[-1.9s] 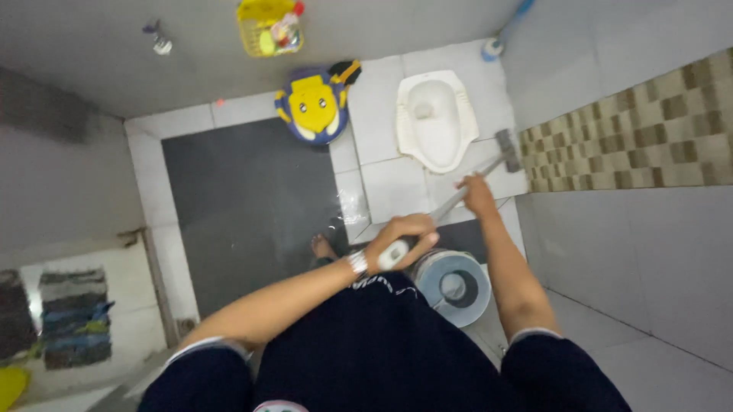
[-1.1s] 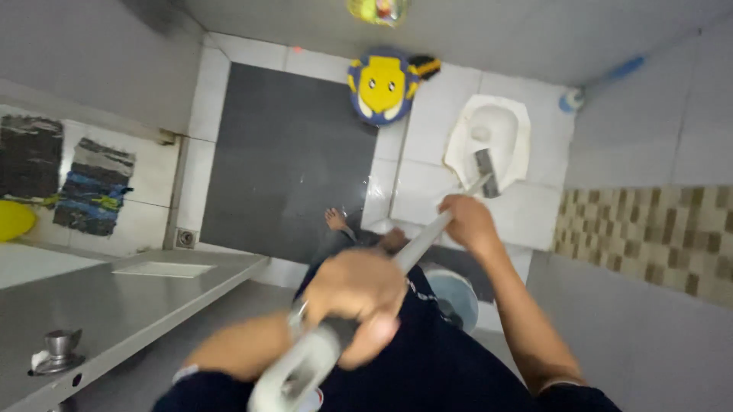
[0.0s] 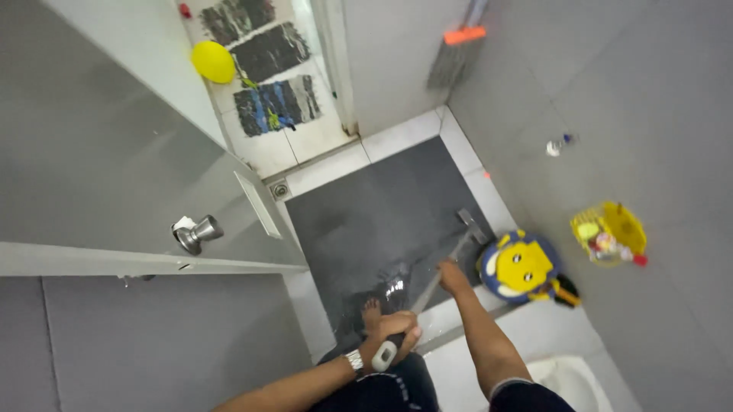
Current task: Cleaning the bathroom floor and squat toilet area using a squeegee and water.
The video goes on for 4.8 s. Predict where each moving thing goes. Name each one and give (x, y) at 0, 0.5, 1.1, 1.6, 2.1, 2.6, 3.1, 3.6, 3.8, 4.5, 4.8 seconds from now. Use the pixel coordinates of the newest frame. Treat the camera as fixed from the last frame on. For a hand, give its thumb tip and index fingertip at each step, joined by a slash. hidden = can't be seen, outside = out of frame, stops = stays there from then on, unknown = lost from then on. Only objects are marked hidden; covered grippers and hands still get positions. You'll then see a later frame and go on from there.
gray long-handled floor squeegee: (431, 287) (414, 270) (440, 260) (445, 256) (431, 234) (423, 249) (433, 218) (438, 187) (433, 187) (428, 227) (422, 241)
left hand: (418, 329)/(412, 338) (402, 300)/(394, 310) (443, 287)/(434, 299) (456, 292)/(447, 289) (440, 277)/(431, 289) (427, 292)/(421, 302) (436, 233)/(430, 240) (440, 209)/(432, 207) (437, 204)/(434, 206) (452, 294)/(447, 294) (440, 297)/(427, 299)
right hand: (441, 275)/(437, 267) (420, 266)/(419, 260) (436, 254)/(435, 249) (440, 253)/(439, 249) (433, 236)/(429, 236) (423, 238)/(421, 234) (426, 217)/(431, 216) (434, 193)/(437, 194) (430, 190)/(435, 191) (425, 225)/(423, 230) (420, 220)/(417, 222)

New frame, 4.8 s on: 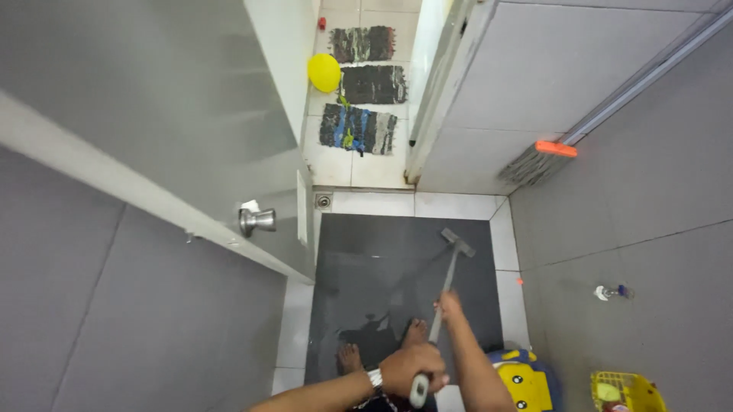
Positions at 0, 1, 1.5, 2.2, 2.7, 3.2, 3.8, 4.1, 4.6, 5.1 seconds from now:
gray long-handled floor squeegee: (440, 314) (468, 244) (472, 232) (447, 246) (424, 265) (440, 264) (468, 233) (470, 226) (428, 253) (343, 316)
left hand: (446, 382)/(431, 377) (469, 263)/(461, 267) (478, 244)/(471, 251) (431, 284)/(426, 290) (419, 293)/(409, 295) (445, 290)/(434, 291) (490, 251)/(474, 255) (489, 239)/(478, 242) (427, 280)/(419, 283) (314, 354)/(302, 359)
right hand: (441, 291)/(437, 290) (446, 246)/(449, 250) (451, 256)/(448, 248) outside (433, 273)/(419, 251) (425, 271)/(429, 272) (447, 240)/(454, 245) (450, 232)/(459, 235) (419, 265)/(422, 258) (337, 316)/(346, 316)

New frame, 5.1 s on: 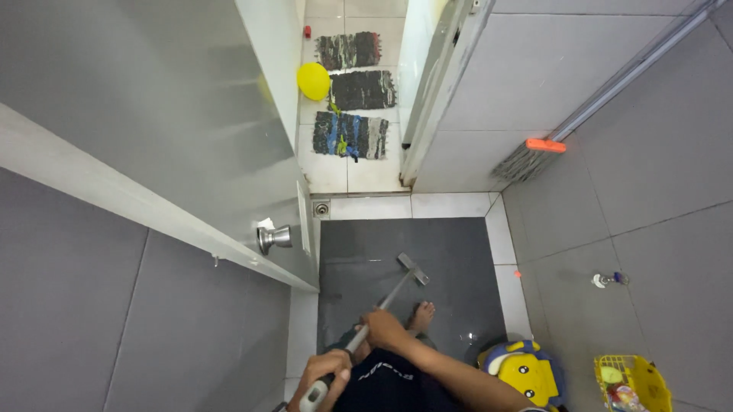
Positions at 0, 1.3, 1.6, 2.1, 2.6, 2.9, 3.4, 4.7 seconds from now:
gray long-handled floor squeegee: (366, 328) (454, 257) (449, 268) (394, 326) (381, 338) (398, 312) (439, 250) (387, 337)
left hand: (350, 369)/(338, 374) (465, 295)/(459, 296) (458, 307)/(450, 310) (377, 387)/(364, 392) unknown
right hand: (357, 328)/(364, 327) (441, 266)/(441, 263) (434, 271)/(439, 268) (391, 338)/(388, 335) (379, 352)/(373, 339) (396, 318)/(394, 311) (430, 258)/(427, 254) (375, 336)/(381, 337)

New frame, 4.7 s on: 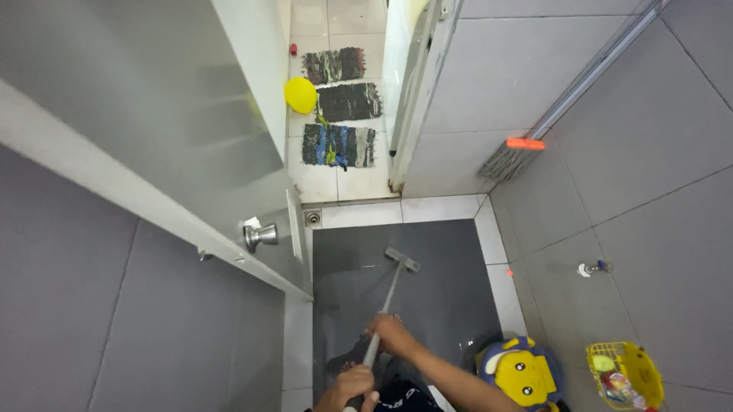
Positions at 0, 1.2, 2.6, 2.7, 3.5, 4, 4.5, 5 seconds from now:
gray long-handled floor squeegee: (379, 328) (420, 277) (401, 276) (404, 266) (396, 295) (372, 368) (380, 317) (401, 265)
left hand: (376, 391)/(361, 395) (435, 326)/(423, 330) (432, 321)/(420, 329) (437, 310)/(426, 316) (427, 339)/(413, 347) outside (399, 366)/(386, 372) (428, 300)/(417, 302)
right hand: (369, 331)/(375, 332) (410, 283)/(412, 282) (398, 284)/(391, 282) (401, 276)/(395, 276) (391, 301)/(389, 299) (371, 372)/(365, 366) (376, 316)/(372, 311) (394, 269)/(391, 267)

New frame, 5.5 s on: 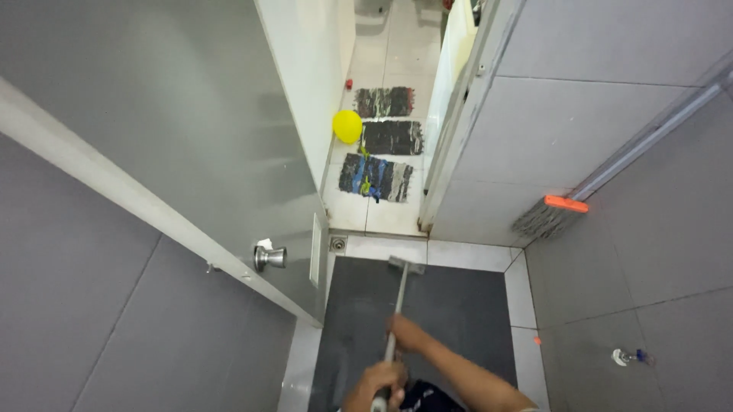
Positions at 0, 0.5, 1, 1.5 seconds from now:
gray long-handled floor squeegee: (393, 332) (361, 392) (374, 351) (412, 294)
left hand: (401, 385)/(388, 390) outside (352, 400)/(366, 394) (396, 324)/(410, 314)
right hand: (389, 338)/(387, 333) (359, 402)/(361, 397) (376, 357)/(375, 351) (412, 303)/(413, 299)

